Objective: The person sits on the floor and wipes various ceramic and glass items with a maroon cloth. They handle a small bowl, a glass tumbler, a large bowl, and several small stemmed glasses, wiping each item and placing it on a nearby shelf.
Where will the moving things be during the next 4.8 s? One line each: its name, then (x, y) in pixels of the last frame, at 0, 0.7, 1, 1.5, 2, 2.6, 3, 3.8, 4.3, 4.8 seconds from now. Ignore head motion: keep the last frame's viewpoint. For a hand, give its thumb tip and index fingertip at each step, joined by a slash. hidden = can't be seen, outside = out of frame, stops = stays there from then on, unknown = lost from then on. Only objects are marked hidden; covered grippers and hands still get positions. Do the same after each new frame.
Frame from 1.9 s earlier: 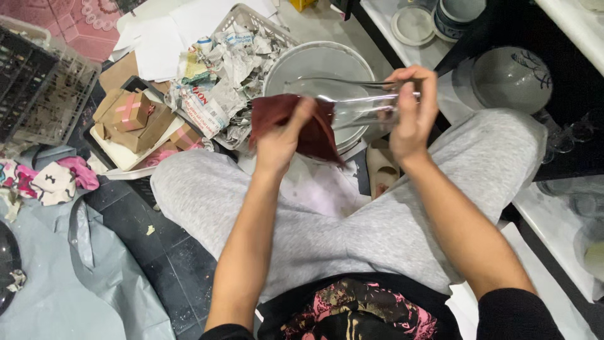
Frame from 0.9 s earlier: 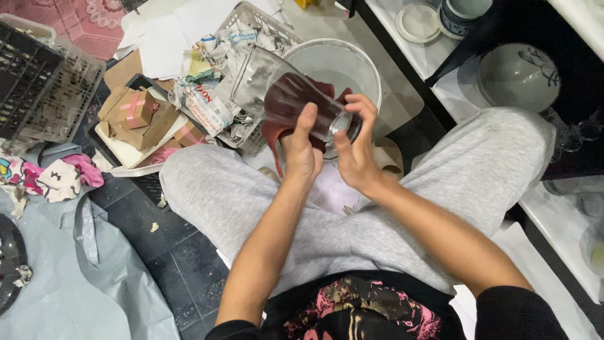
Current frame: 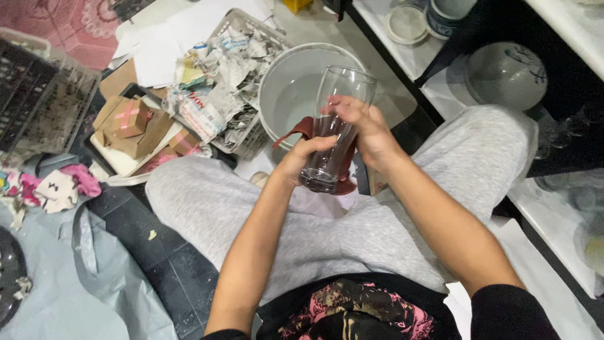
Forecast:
maroon cloth: (326, 151) (313, 116) (317, 103) (270, 110) (289, 95) (268, 111) (295, 112) (310, 118) (280, 160) (252, 129)
tall clear glass tumbler: (337, 127) (364, 41) (377, 15) (382, 17) (384, 1) outside stops
large white bowl with blue pattern: (506, 76) (506, 76) (506, 76) (506, 76) (506, 76) (506, 76) (506, 76) (533, 108) (346, 107) (317, 102)
left hand: (328, 138)/(344, 143) (320, 89)/(330, 101) (327, 93)/(332, 95) (247, 124)/(257, 109) (304, 131)/(315, 96) (306, 138)/(305, 114) (321, 141)/(315, 116) (316, 118)/(306, 101) (336, 135)/(326, 110) (254, 86)/(280, 74)
right hand: (343, 110)/(328, 102) (349, 30)/outside outside outside outside (518, 99)/(517, 95) (521, 130)/(517, 131) (538, 147)/(526, 135) (405, 112)/(395, 91) (357, 86)/(340, 77)

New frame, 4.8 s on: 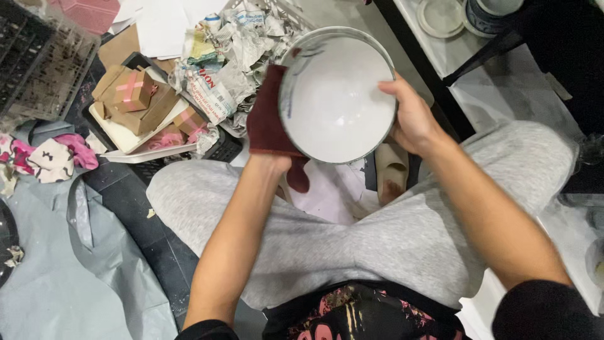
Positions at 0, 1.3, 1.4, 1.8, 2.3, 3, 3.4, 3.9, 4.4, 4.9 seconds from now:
maroon cloth: (271, 123) (329, 133) (318, 129) (333, 145) (311, 126) (322, 124) (334, 127) (340, 142) (332, 122) (309, 110)
large white bowl with blue pattern: (337, 98) (333, 108) (334, 113) (333, 102) (332, 113) (350, 95) (333, 100) (353, 106) (356, 113) (343, 82)
left hand: (277, 79)/(304, 69) (355, 144)/(363, 133) (348, 133)/(352, 115) (358, 156)/(367, 145) (332, 141)/(330, 127) (328, 148)/(326, 127) (358, 161)/(361, 133) (362, 139)/(349, 129) (322, 96)/(319, 87) (287, 86)/(301, 80)
right hand: (381, 88)/(364, 75) (370, 96)/(371, 87) (363, 106)/(367, 94) (378, 84)/(371, 84) (368, 92)/(367, 90) (390, 87)/(365, 88) (384, 91)/(351, 97) (397, 76)/(357, 90) (374, 76)/(387, 106) (401, 60)/(376, 72)

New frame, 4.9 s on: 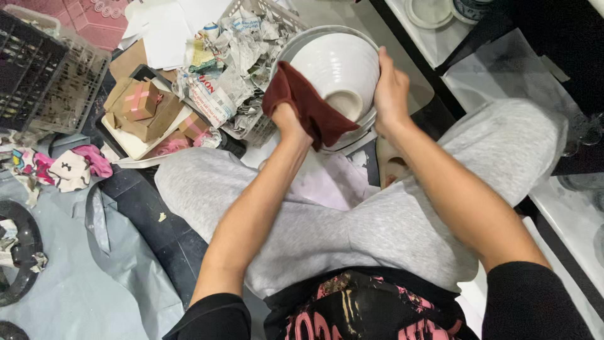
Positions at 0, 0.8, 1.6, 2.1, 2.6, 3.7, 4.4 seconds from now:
maroon cloth: (304, 106) (319, 134) (328, 108) (316, 98) (328, 99) (306, 135) (270, 100)
large white bowl with blue pattern: (335, 77) (340, 134) (354, 106) (350, 91) (361, 80) (324, 83) (324, 69)
left hand: (281, 85)/(295, 78) (313, 106)/(301, 102) (333, 79)/(330, 89) (312, 64)/(313, 90) (309, 68)/(317, 75) (271, 70)/(316, 63) (296, 90)/(287, 97)
right hand: (383, 46)/(363, 61) (336, 79)/(357, 115) (388, 44)/(384, 87) (393, 41)/(378, 70) (403, 55)/(380, 54) (322, 140)/(327, 126) (376, 75)/(395, 20)

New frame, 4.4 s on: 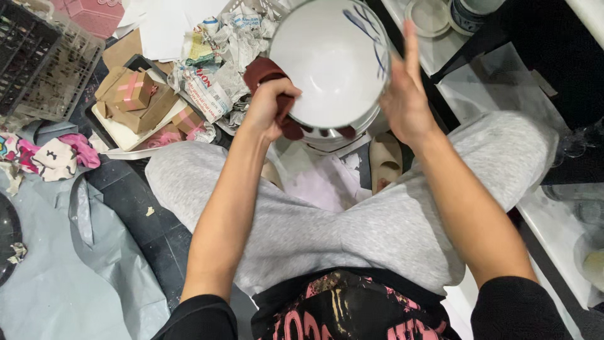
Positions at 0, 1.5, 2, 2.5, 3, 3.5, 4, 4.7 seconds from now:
maroon cloth: (272, 93) (350, 103) (366, 50) (368, 77) (360, 54) hidden hidden (342, 101)
large white bowl with blue pattern: (328, 64) (306, 62) (325, 77) (338, 90) (325, 73) (345, 73) (388, 82) (536, 83)
left hand: (299, 83)/(288, 90) (265, 75)/(293, 59) (283, 62)/(304, 64) (294, 72)/(308, 71) (271, 54)/(304, 52) (283, 56)/(325, 53) (308, 55)/(345, 58) (331, 83)/(330, 67)
right hand: (382, 73)/(404, 18) (357, 78)/(345, 80) (349, 90)/(355, 48) (341, 108)/(342, 78) (361, 80)/(367, 58) (390, 59)/(355, 56) (430, 86)/(426, 66) (505, 126)/(494, 126)

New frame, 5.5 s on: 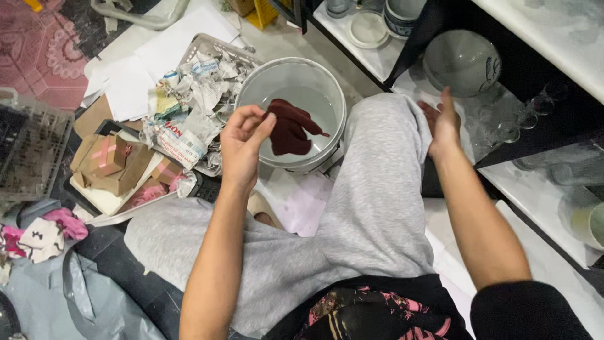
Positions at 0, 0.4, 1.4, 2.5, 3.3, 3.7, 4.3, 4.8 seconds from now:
maroon cloth: (291, 127) (293, 152) (305, 147) (289, 141) (288, 166) (289, 159) (281, 146) (257, 127)
small stemmed glass: hidden hidden hidden (499, 127) (294, 125) (292, 133) (288, 129) (266, 117)
left hand: (272, 120)/(263, 112) (295, 139)/(287, 127) (303, 134)/(326, 129) (251, 120)/(285, 107) (297, 152)/(305, 144) (293, 144)/(303, 128) (282, 125)/(295, 120) (243, 110)/(260, 104)
right hand: (447, 93)/(439, 97) (329, 148)/(326, 117) (484, 130)/(494, 119) (510, 136)/(516, 130) (299, 116)/(295, 112) (302, 122)/(298, 122) (294, 115)/(287, 112) (282, 144)/(288, 114)

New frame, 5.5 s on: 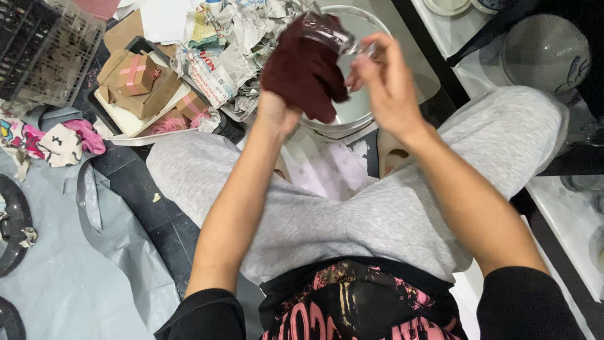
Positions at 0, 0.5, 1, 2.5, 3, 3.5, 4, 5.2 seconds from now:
maroon cloth: (304, 71) (306, 96) (307, 95) (314, 95) (321, 106) (311, 112) (315, 103) (332, 94)
small stemmed glass: (338, 40) (339, 60) (335, 74) (345, 80) (349, 92) (340, 91) (349, 82) (363, 60)
left hand: (284, 57)/(300, 45) (315, 72)/(326, 57) (323, 83)/(326, 74) (329, 89)/(328, 48) (335, 107)/(343, 90) (333, 113)/(343, 79) (314, 75)/(328, 78) (316, 51)/(334, 33)
right hand: (361, 60)/(363, 39) (366, 74)/(361, 44) (361, 98)/(357, 59) (346, 90)/(368, 73) (359, 82)/(370, 105) (363, 86)/(370, 98) (354, 94)/(368, 70) (368, 81)/(378, 60)

